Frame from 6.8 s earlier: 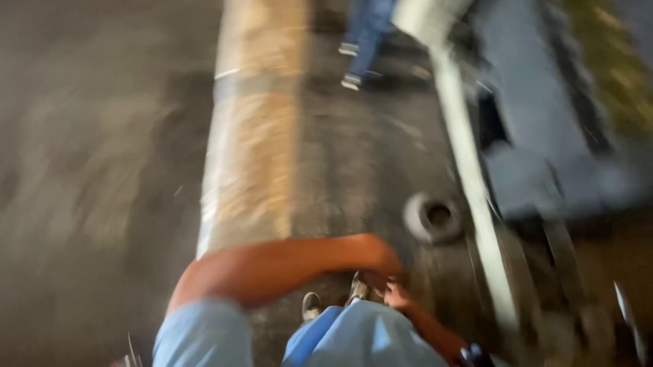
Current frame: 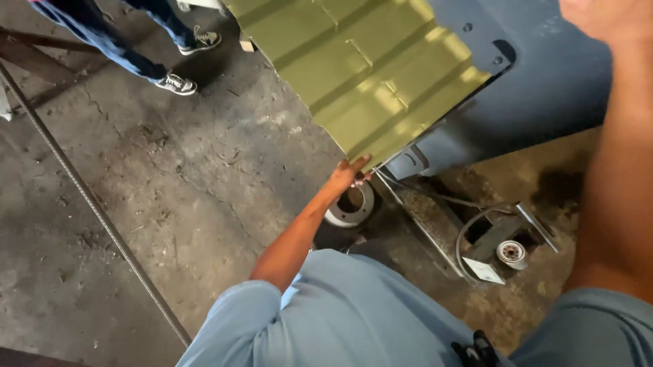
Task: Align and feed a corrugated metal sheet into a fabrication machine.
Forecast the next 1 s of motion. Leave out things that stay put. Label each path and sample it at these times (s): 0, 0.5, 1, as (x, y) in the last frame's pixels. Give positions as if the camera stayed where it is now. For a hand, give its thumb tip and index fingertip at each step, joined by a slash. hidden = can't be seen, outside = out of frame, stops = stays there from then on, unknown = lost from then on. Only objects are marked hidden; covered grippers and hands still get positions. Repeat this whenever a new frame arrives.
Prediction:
olive-green corrugated metal sheet: (342, 51) (327, 41) (333, 26)
left hand: (366, 158)/(367, 173) (384, 123)/(381, 104) (397, 129)/(391, 97)

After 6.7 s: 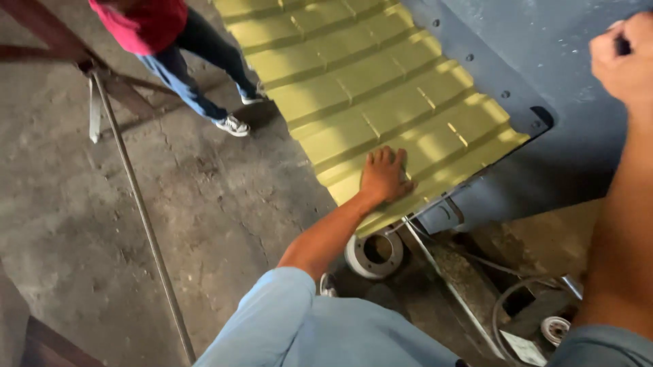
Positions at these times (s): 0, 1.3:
olive-green corrugated metal sheet: (357, 87) (375, 86)

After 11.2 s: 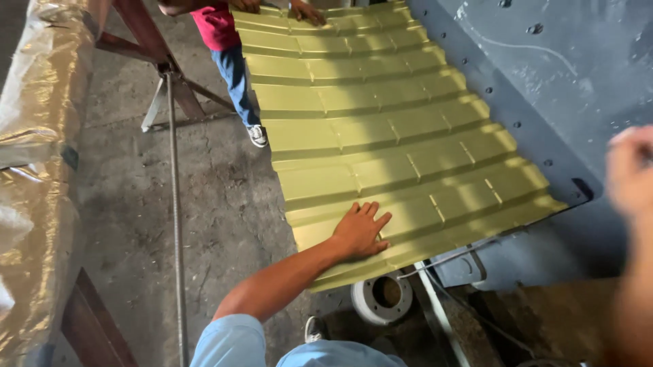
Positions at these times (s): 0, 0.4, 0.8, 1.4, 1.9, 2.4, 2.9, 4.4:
left hand: (388, 243)/(389, 213) (389, 242)/(390, 212) (386, 246)/(387, 216) (357, 265)/(339, 229) (352, 260)/(331, 225) (352, 267)/(333, 232) (349, 264)/(333, 232) (348, 264)/(333, 234)

